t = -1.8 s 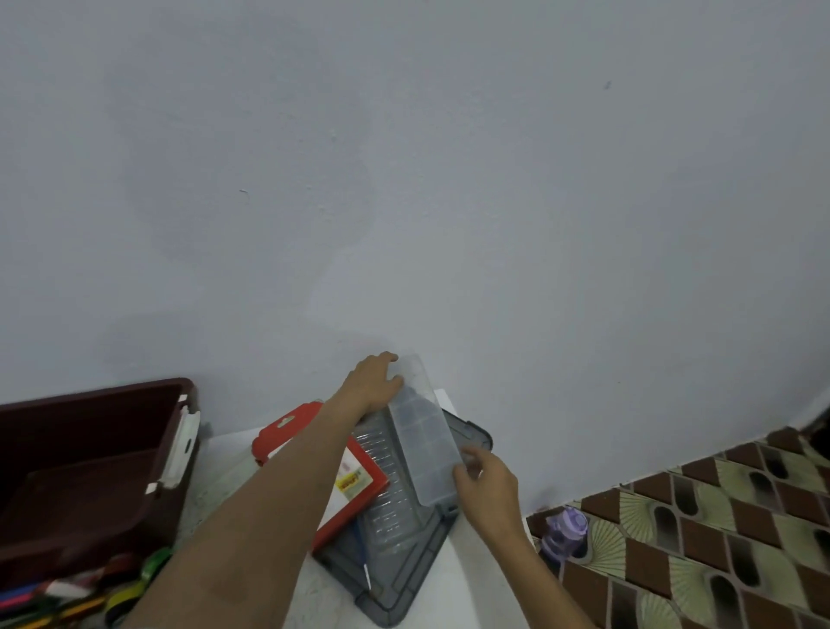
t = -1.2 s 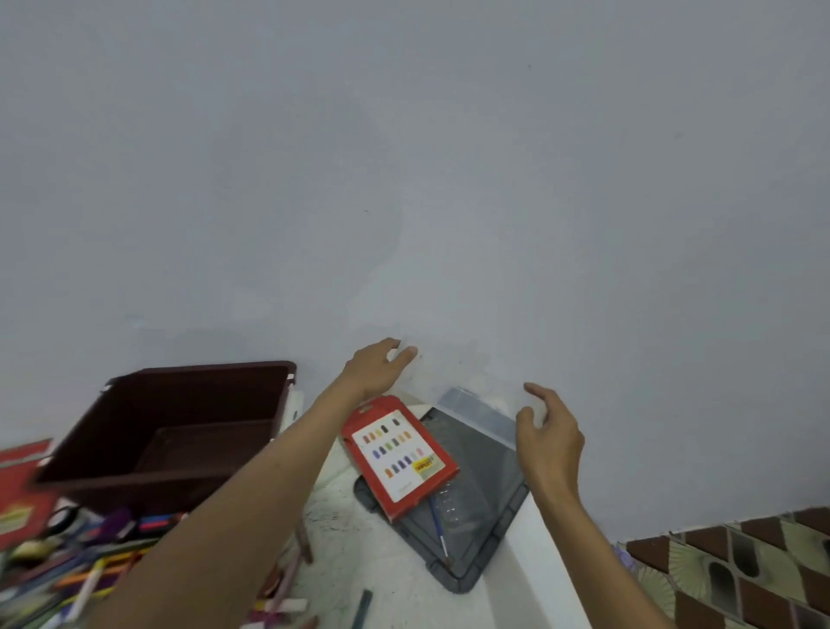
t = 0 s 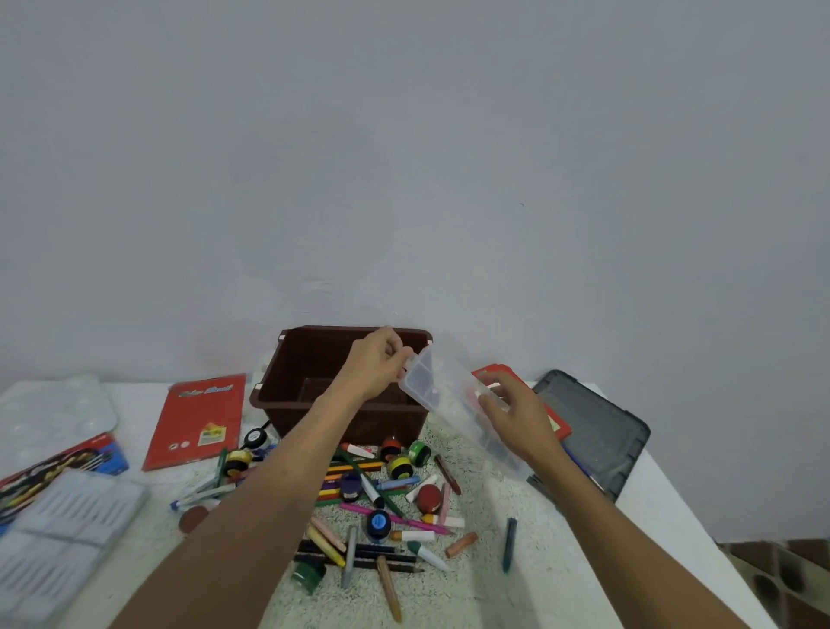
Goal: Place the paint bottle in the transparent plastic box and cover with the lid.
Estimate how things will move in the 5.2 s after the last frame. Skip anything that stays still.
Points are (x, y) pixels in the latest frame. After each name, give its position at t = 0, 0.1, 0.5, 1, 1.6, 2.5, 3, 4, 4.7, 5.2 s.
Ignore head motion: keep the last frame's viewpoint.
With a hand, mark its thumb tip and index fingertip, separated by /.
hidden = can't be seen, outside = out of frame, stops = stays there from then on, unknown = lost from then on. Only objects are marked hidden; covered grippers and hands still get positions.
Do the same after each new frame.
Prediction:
clear plastic compartment box: (464, 410) (457, 408) (412, 382) (368, 397) (346, 492) outside (351, 610) (343, 609) stops
red paint bottle: (429, 498) (429, 498) (429, 498) (429, 498) (429, 498) (429, 498) (429, 498) (429, 497) (427, 536) (419, 585)
left hand: (407, 350)/(402, 355) (393, 349)/(398, 343) (326, 348)/(336, 347) (262, 382)/(272, 379) (250, 457)/(271, 473) outside/(240, 628) outside outside stops
right hand: (480, 394)/(474, 382) (476, 390)/(470, 377) (473, 368)/(467, 371) (445, 386)/(447, 376) (425, 465)/(429, 464) outside outside/(423, 603) (425, 499)/(424, 478) (418, 556)/(414, 532) (422, 610)/(420, 584)

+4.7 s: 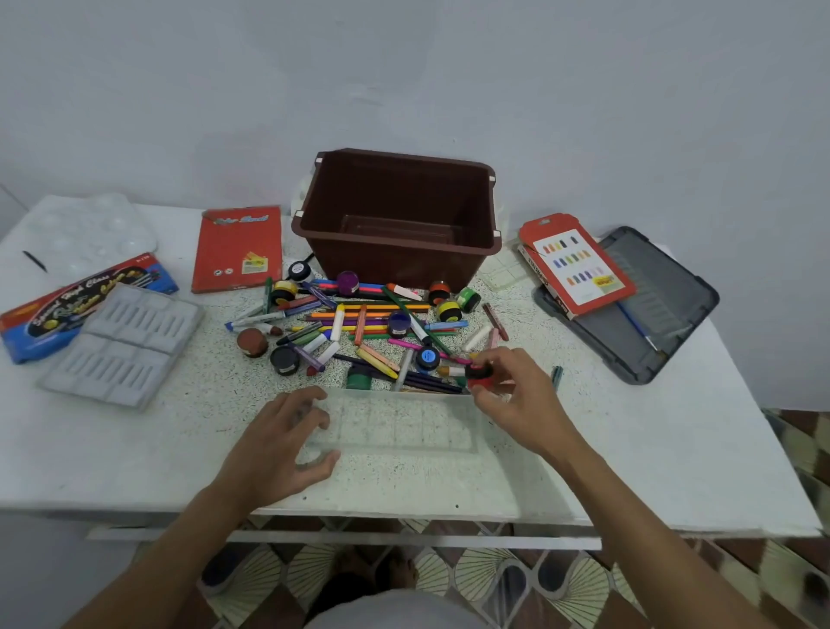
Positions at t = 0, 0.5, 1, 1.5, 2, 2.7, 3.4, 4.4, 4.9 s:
red paint bottle: (480, 374) (467, 413) (467, 403) stops
light green paint bottle: (468, 300) (468, 300) (468, 300) (467, 300) (470, 365) (468, 437) stops
lemon yellow paint bottle: (449, 311) (449, 311) (449, 311) (449, 311) (449, 311) (449, 311) (447, 313) (447, 398) (438, 407)
left hand: (335, 455)/(321, 431) (335, 454)/(321, 430) (336, 458)/(322, 431) (337, 454)/(327, 407) (339, 451)/(328, 382) stops
right hand: (472, 390)/(469, 369) (468, 432)/(468, 412) (480, 351)/(478, 335) (473, 310)/(470, 294) (475, 379)/(467, 354) (464, 453)/(468, 441) (459, 327)/(451, 310) (449, 414)/(441, 380) (442, 419)/(438, 410)

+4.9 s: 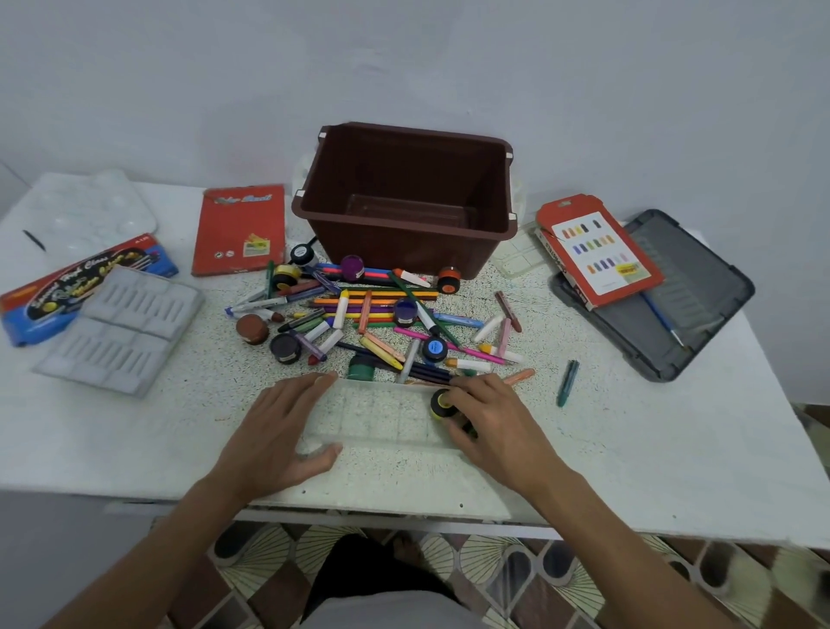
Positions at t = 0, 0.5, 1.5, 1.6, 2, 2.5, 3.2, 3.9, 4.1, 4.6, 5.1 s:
blue paint bottle: (434, 349) (435, 349) (447, 424) (444, 425) (440, 430) (442, 423) stops
orange paint bottle: (449, 280) (449, 280) (449, 280) (449, 280) (449, 280) (449, 280) (447, 288) (422, 391) stops
right hand: (447, 414)/(444, 405) (439, 360)/(436, 344) (446, 438)/(452, 425) (441, 437)/(449, 427) (440, 440)/(454, 433) (447, 332)/(452, 310) (439, 300)/(445, 288) (420, 403)/(424, 396) (424, 408)/(423, 396) (410, 346)/(404, 320) (404, 324)/(404, 310)

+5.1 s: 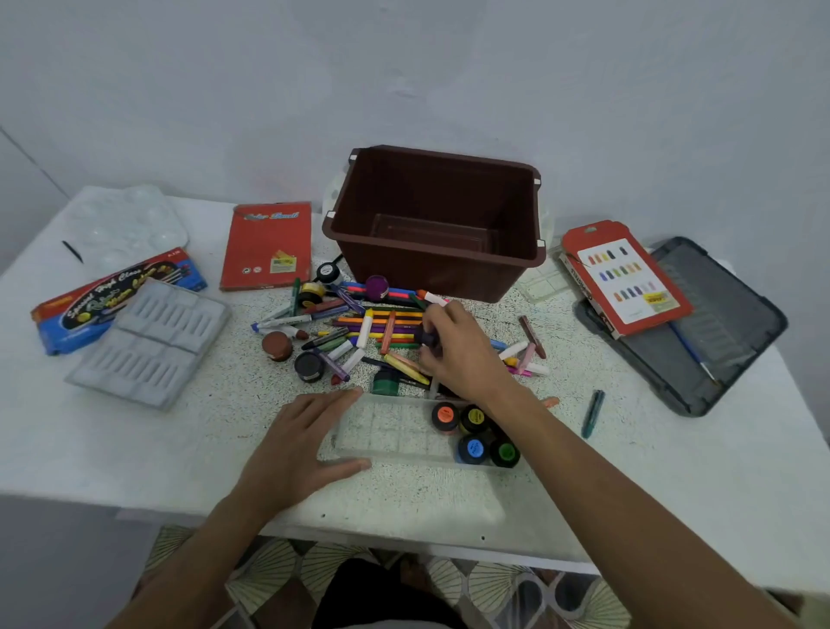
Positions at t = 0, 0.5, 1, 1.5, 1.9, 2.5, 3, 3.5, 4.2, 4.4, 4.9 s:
dark violet paint bottle: (428, 337) (439, 414) (441, 444) stops
teal green paint bottle: (385, 383) (385, 383) (385, 383) (385, 383) (381, 382) (411, 386) (416, 416) stops
black paint bottle: (309, 366) (309, 366) (309, 366) (309, 366) (309, 366) (309, 366) (309, 366) (309, 366) (304, 368) (294, 369) (393, 432)
left hand: (369, 464)/(358, 389) (367, 462)/(357, 387) (369, 461)/(358, 387) (369, 463)/(358, 389) (369, 462)/(357, 388) (368, 462)/(356, 387) (368, 463)/(356, 388) (345, 428)/(331, 387) (315, 383)/(297, 360) (303, 388)/(283, 358) (400, 455)/(398, 411)
right hand: (427, 347)/(428, 333) (432, 427)/(452, 417) (435, 455)/(443, 451) (417, 399)/(415, 388) (376, 381)/(380, 363) (404, 402)/(418, 390) (417, 432)/(424, 419) (425, 469)/(428, 407) (427, 467)/(427, 400) stops

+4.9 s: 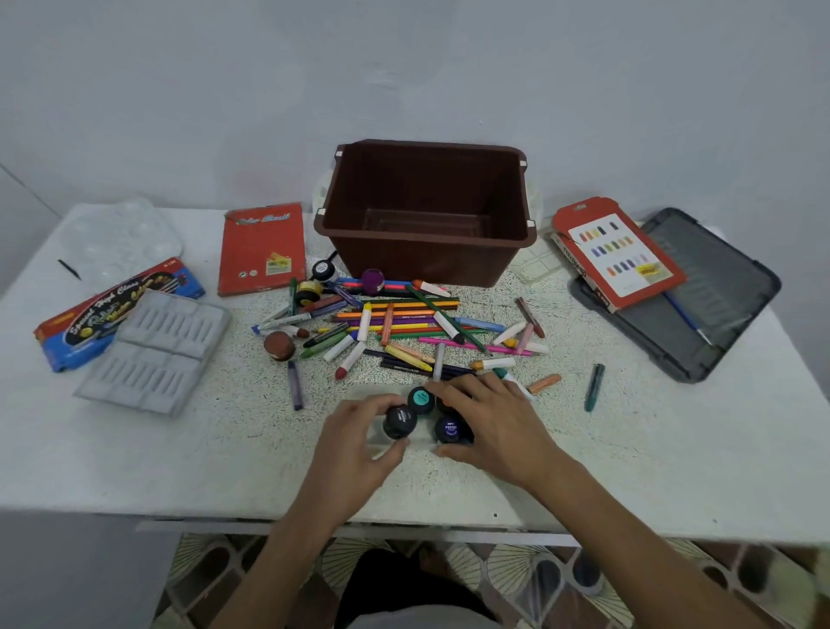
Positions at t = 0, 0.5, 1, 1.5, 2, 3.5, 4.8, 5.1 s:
black paint bottle: (399, 420) (409, 423) (418, 429) stops
brown paint bottle: (279, 345) (279, 345) (279, 345) (323, 364) (370, 385) (393, 399) stops
purple paint bottle: (372, 280) (372, 280) (372, 280) (372, 280) (372, 280) (372, 277) (380, 425) (390, 428)
left hand: (409, 441)/(403, 399) (411, 443)/(409, 422) (392, 417)/(390, 399) (287, 359)/(284, 336) (381, 407)/(378, 370) (372, 296)/(382, 275) (383, 441)/(386, 402) (388, 448)/(392, 412)

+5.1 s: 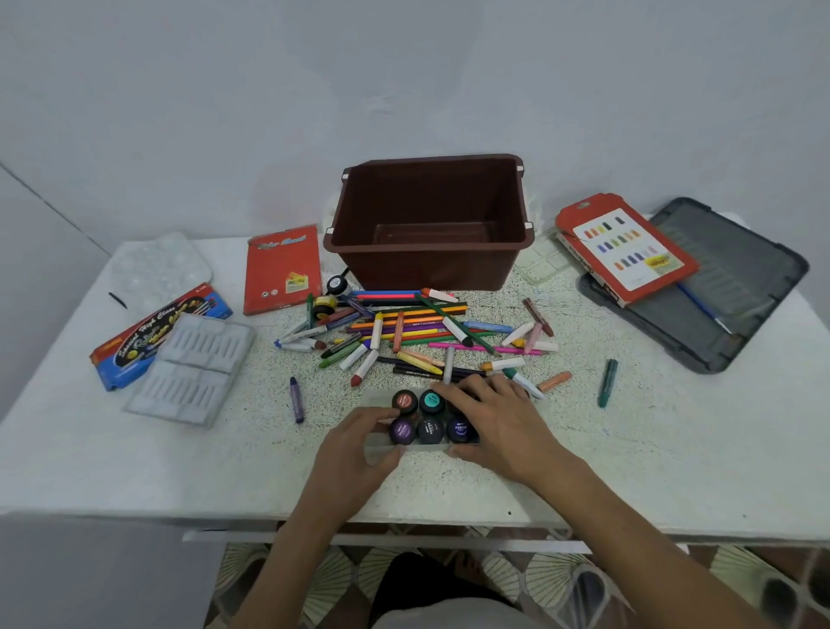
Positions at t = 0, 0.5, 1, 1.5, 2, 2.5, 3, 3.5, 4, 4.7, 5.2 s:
white paint bottle: (337, 285) (337, 285) (336, 286) (332, 284) (361, 382) (375, 408) stops
ochre yellow paint bottle: (324, 307) (324, 307) (324, 307) (324, 307) (324, 307) (324, 307) (324, 307) (325, 308) (345, 349) (376, 432) (375, 433)
left hand: (401, 450)/(402, 415) (356, 360)/(357, 346) (337, 297)/(328, 272) (337, 289)/(330, 277) (367, 398)/(364, 367) (376, 425)/(380, 396) (343, 358)/(340, 338) (320, 314)/(321, 293) (342, 351)/(339, 337) (367, 430)/(366, 418) (364, 432)/(364, 422)

